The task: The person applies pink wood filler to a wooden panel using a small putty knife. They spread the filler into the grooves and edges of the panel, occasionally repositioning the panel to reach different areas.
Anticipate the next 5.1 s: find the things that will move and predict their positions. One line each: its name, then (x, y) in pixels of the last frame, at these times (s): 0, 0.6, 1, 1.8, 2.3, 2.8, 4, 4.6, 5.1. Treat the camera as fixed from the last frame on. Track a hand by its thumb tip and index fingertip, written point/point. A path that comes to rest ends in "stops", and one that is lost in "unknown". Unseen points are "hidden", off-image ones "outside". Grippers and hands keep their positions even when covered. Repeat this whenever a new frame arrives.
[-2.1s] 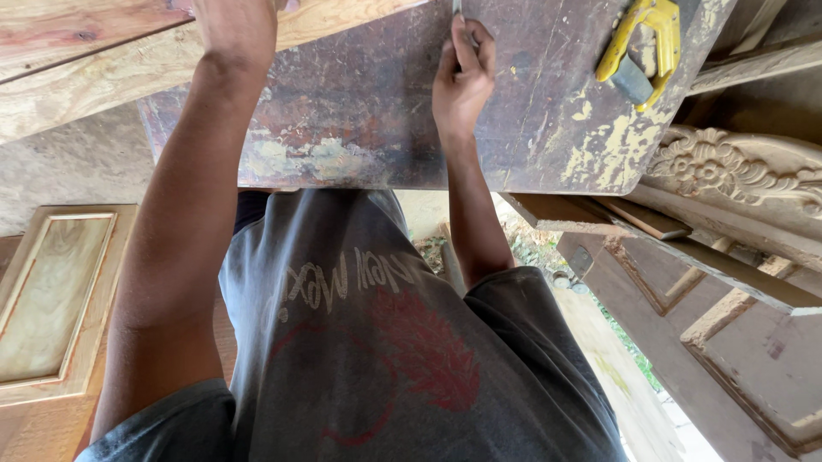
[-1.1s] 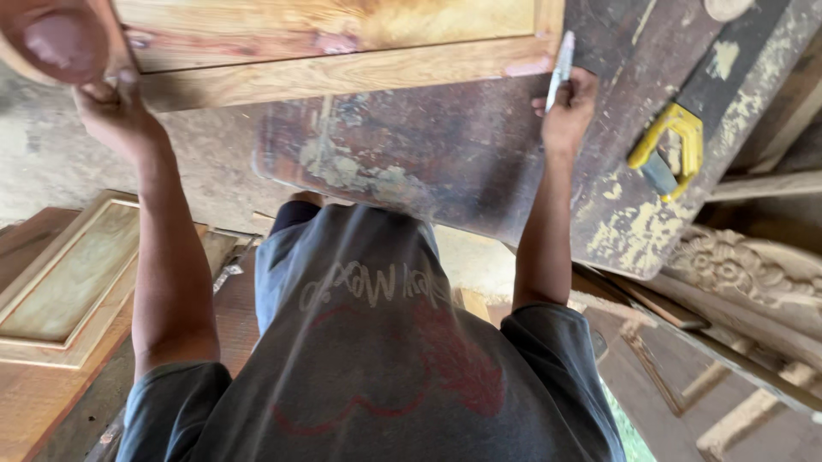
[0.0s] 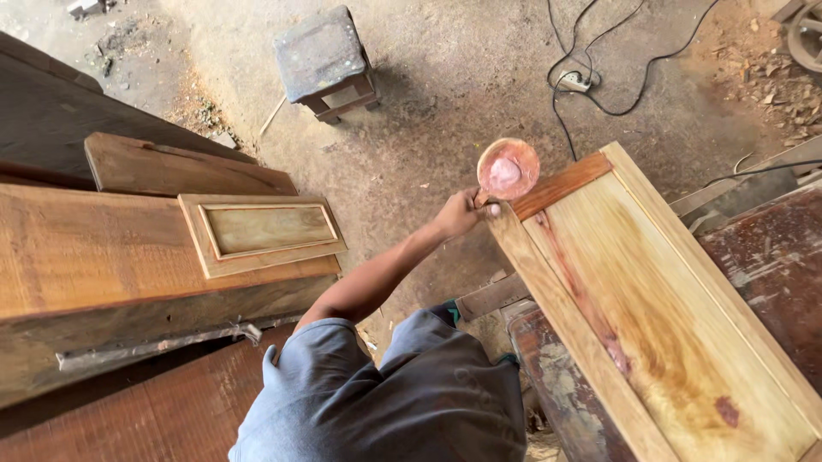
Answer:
large framed wooden panel: (661, 314) (590, 337) stops
round wooden paddle with pink filler: (507, 171) (474, 175) (526, 221) (592, 350) (591, 361) (578, 362) (574, 356) (594, 438) (587, 444)
left hand: (497, 208)/(495, 198) (468, 207)/(457, 200) (510, 254)/(504, 245) (561, 386)/(552, 374) (557, 396)/(546, 385) (549, 397)/(535, 384) (545, 390)/(533, 378) (554, 451)/(546, 436) (545, 447)/(546, 436)
right hand: (723, 403)/(722, 403) outside outside outside outside outside outside outside outside

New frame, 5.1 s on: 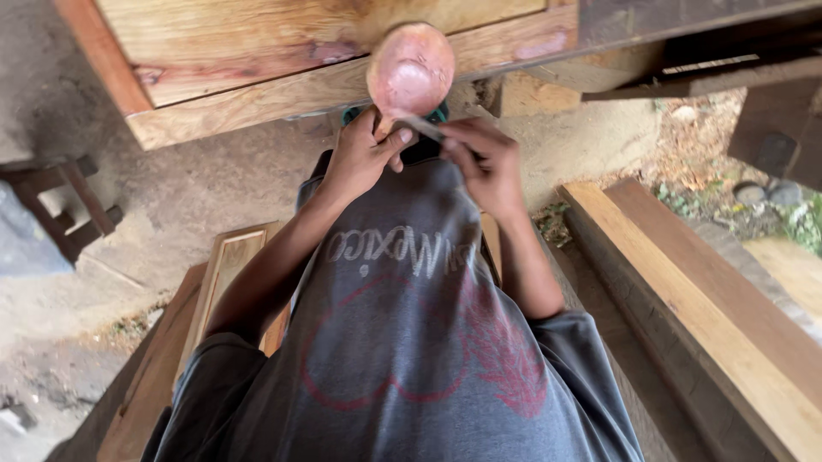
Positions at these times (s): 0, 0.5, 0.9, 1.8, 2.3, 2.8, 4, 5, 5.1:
large framed wooden panel: (315, 19) (315, 19) outside outside outside outside outside outside outside
small putty knife: (437, 135) (543, 111) (556, 112) (561, 33) (572, 27) (546, 46) (565, 78) (571, 56) (574, 53)
round wooden paddle with pink filler: (410, 73) (219, 100) (185, 86) (57, 37) (61, 36) (83, 43) (139, 63) (83, 39) (82, 37)
left hand: (400, 131)/(394, 123) (276, 134)/(267, 139) (265, 121)/(245, 136) (171, 73)/(151, 95) (170, 73)/(151, 91) (185, 78)/(163, 95) (234, 103)/(214, 118) (191, 79)/(169, 97) (189, 80)/(166, 97)
right hand: (455, 140)/(445, 125) (548, 114)/(546, 110) (559, 116)/(557, 108) (546, 56)/(564, 29) (553, 50)/(572, 18) (541, 72)/(551, 47) (575, 91)/(556, 64) (556, 72)/(575, 46) (557, 71)/(575, 48)

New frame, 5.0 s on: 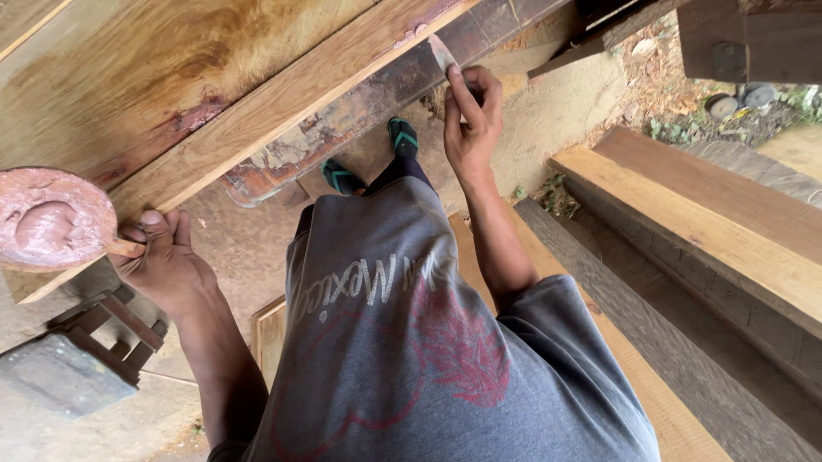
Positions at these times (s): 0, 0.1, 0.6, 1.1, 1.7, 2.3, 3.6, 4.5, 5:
large framed wooden panel: (161, 71) (156, 68) (155, 64) (161, 71) (233, 96) (224, 125) stops
small putty knife: (452, 71) (453, 67) (435, 49) (413, 89) (453, 111) (428, 109) (424, 121) (419, 124) (376, 144)
round wooden paddle with pink filler: (51, 219) (51, 218) (49, 220) (65, 219) (178, 189) (184, 187) (189, 198) (183, 201) (187, 209)
left hand: (148, 213)/(135, 234) (147, 214)/(134, 235) (141, 215)/(127, 237) (154, 219)/(144, 238) (239, 206)/(222, 220) (242, 206)/(226, 218) (247, 216)/(233, 229) (224, 217)/(212, 229) (220, 227)/(210, 224)
right hand: (449, 87)/(449, 63) (450, 86)/(449, 65) (432, 86)/(431, 64) (423, 107)/(414, 90) (457, 130)/(449, 106) (439, 133)/(424, 111) (430, 127)/(426, 117) (422, 142)/(415, 128) (381, 165)/(371, 148)

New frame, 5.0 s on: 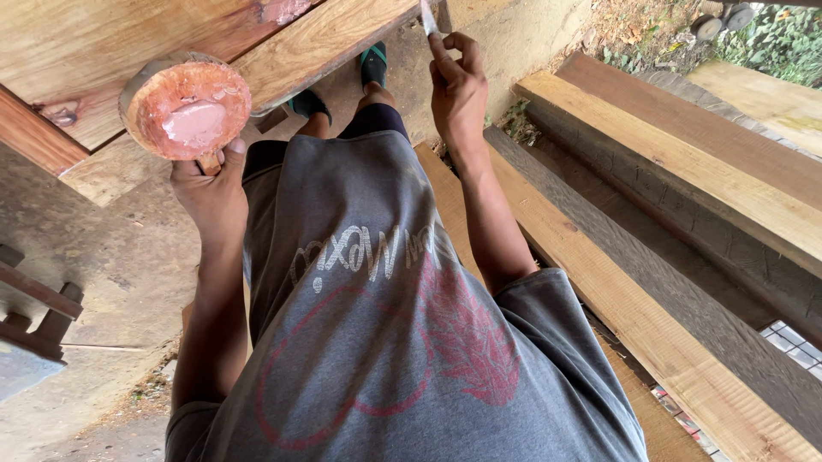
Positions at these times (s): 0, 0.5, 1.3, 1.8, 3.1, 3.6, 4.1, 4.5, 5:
large framed wooden panel: (161, 26) (161, 26) (161, 26) (161, 26) (161, 26) (161, 26) (161, 26) (161, 26) (159, 1)
small putty knife: (433, 31) (455, 14) (431, 29) (417, 38) outside outside outside outside outside
round wooden paddle with pink filler: (189, 109) (181, 126) (176, 123) (167, 118) (226, 64) (238, 62) (260, 55) (200, 101) (126, 118)
left hand: (238, 138)/(223, 133) (228, 152)/(210, 144) (227, 156)/(213, 151) (221, 148)/(206, 146) (282, 101)/(268, 98) (293, 99)/(279, 94) (311, 101)/(299, 105) (280, 113)/(268, 131) (229, 118)/(221, 140)
right hand: (434, 62)/(427, 37) (464, 37)/(453, 15) (472, 38)/(464, 11) (437, 59)/(423, 41) (513, 6)/outside (511, 3)/outside (523, 9)/outside outside (530, 1)/outside

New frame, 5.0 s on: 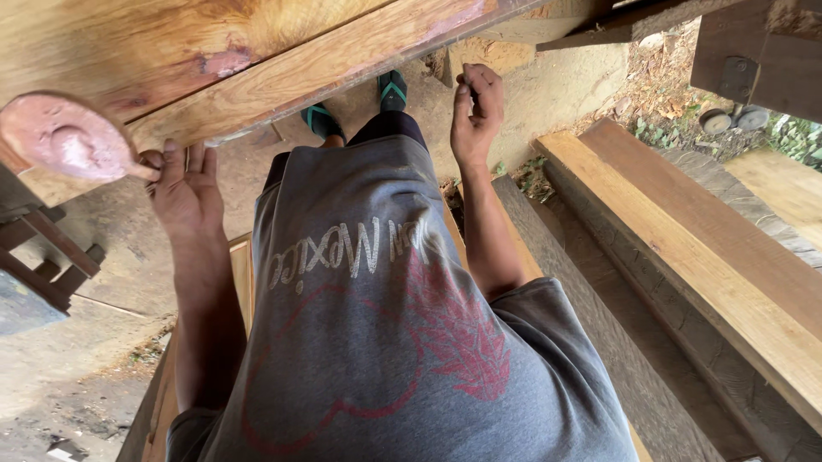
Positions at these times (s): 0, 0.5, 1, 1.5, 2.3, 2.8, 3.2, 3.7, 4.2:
large framed wooden panel: (180, 32) (153, 22) (152, 20) (149, 19) (157, 19) (176, 36) stops
small putty knife: (461, 80) (451, 46) (459, 65) (445, 54) (428, 71) (475, 65) (489, 53) (492, 55) (417, 73)
round wooden paddle with pink filler: (67, 139) (28, 140) (21, 140) (21, 143) (26, 138) (48, 132) (47, 133) (52, 128) (53, 125)
left hand: (168, 148)/(158, 164) (128, 151)/(122, 161) (125, 155)/(118, 162) (122, 157)/(119, 164) (127, 153)/(122, 162) (144, 151)/(133, 163) (146, 152)/(134, 161) (149, 149)/(137, 160) (151, 147)/(140, 160)
right hand: (462, 87)/(463, 70) (444, 50)/(452, 36) (451, 70)/(458, 54) (437, 74)/(443, 57) (430, 83)/(430, 68) (479, 83)/(468, 64) (491, 66)/(476, 49) (503, 72)/(491, 48) (438, 95)/(422, 75)

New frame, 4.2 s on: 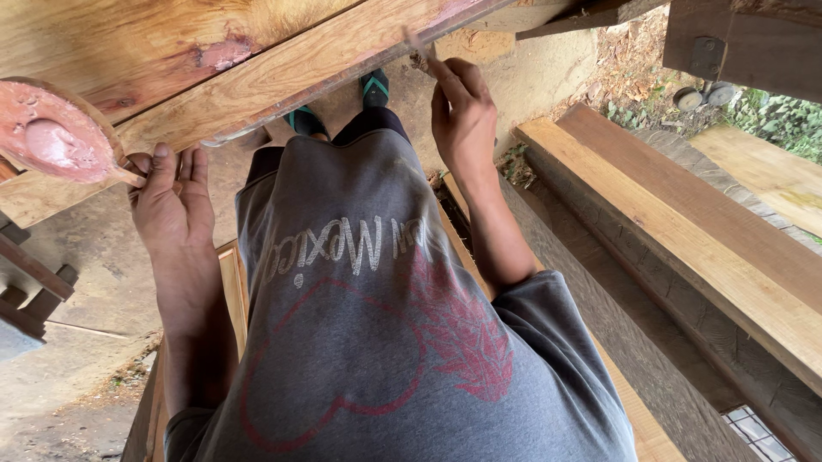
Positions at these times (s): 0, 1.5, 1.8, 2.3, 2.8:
large framed wooden panel: (180, 32) (219, 10) stops
small putty knife: (429, 62) (521, 56) (478, 56) (320, 92) (153, 207)
round wooden paddle with pink filler: (54, 132) (82, 208) (123, 264) (135, 261) (115, 289)
left hand: (158, 151)/(148, 165) (168, 196)/(158, 211) (194, 236)/(188, 256) (202, 253)/(200, 265) (163, 294)/(161, 290)
right hand: (450, 83)/(434, 63) (528, 43)/(529, 27) (473, 50)/(473, 26) (334, 105)/(326, 91) (168, 210)/(145, 197)

